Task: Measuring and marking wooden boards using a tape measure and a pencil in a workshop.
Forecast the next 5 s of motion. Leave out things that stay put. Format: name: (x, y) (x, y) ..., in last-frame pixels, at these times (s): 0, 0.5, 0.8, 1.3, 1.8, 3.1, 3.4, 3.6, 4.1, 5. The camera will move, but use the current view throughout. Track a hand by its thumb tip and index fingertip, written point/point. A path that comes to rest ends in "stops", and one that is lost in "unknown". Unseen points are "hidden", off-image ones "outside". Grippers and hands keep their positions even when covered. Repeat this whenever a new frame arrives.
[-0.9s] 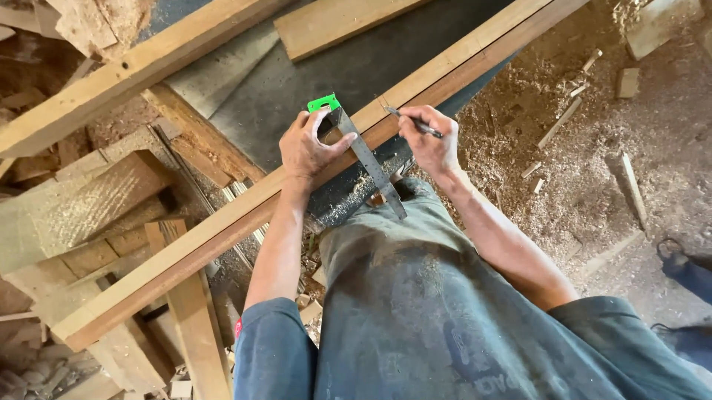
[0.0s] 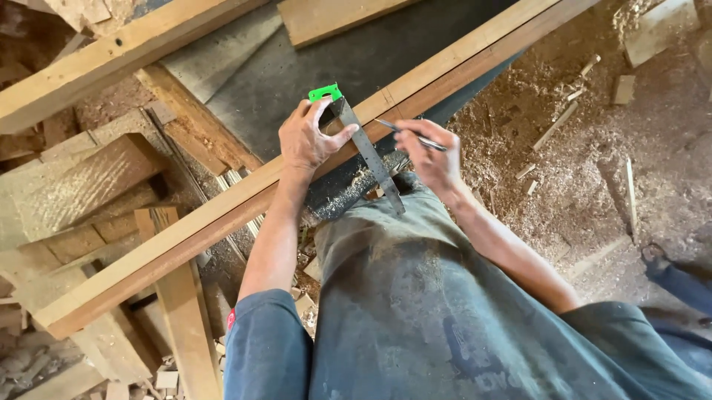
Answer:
metal try square: (359, 140) (358, 137) (312, 76) (266, 69) stops
dark marking pen: (414, 137) (454, 179) (489, 207) (458, 176) (388, 140) (407, 180) (411, 180) (411, 179) (431, 168) (466, 151)
long reddish-brown wooden board: (389, 121) (389, 121) (389, 121) (389, 121) (389, 121) (389, 121) (389, 121) (389, 121) (389, 121) (372, 132)
left hand: (354, 128)/(331, 102) (354, 125)/(333, 100) (276, 80)/(269, 86) (307, 130)/(274, 113) (314, 143)/(296, 135) (309, 138)/(287, 123) (309, 139)/(287, 122) (307, 135)/(286, 120) (234, 226)/(207, 251) (233, 207)/(242, 239)
right hand: (404, 135)/(396, 129) (442, 181)/(436, 181) (475, 204)/(472, 211) (449, 172)/(441, 164) (374, 137)/(367, 130) (396, 181)/(386, 177) (395, 182)/(394, 177) (400, 177)/(395, 178) (439, 147)/(433, 155) (446, 154)/(443, 164)

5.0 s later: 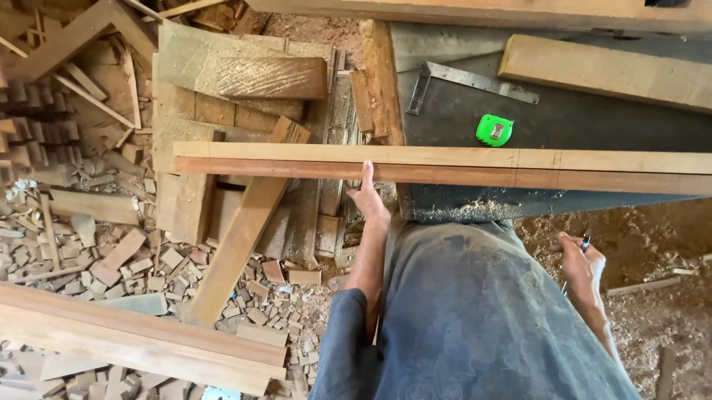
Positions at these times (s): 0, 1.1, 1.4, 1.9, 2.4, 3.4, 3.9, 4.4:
dark marking pen: (584, 246) (573, 230) (600, 240) (674, 238) (687, 241) outside outside hidden
long reddish-brown wooden board: (517, 178) (517, 176) (516, 180) (498, 192) (519, 202) (615, 347) outside outside
left hand: (371, 161)/(345, 191) (368, 160)/(368, 160) (373, 158)/(374, 151) (373, 161)/(371, 155) (374, 181)/(368, 187) (425, 324)/(424, 309) (560, 301)/(569, 286) (657, 288)/(626, 278)
right hand: (562, 237)/(553, 243) (554, 220)/(544, 230) (613, 200)/(590, 212) outside/(705, 198) outside/(703, 213) outside outside outside

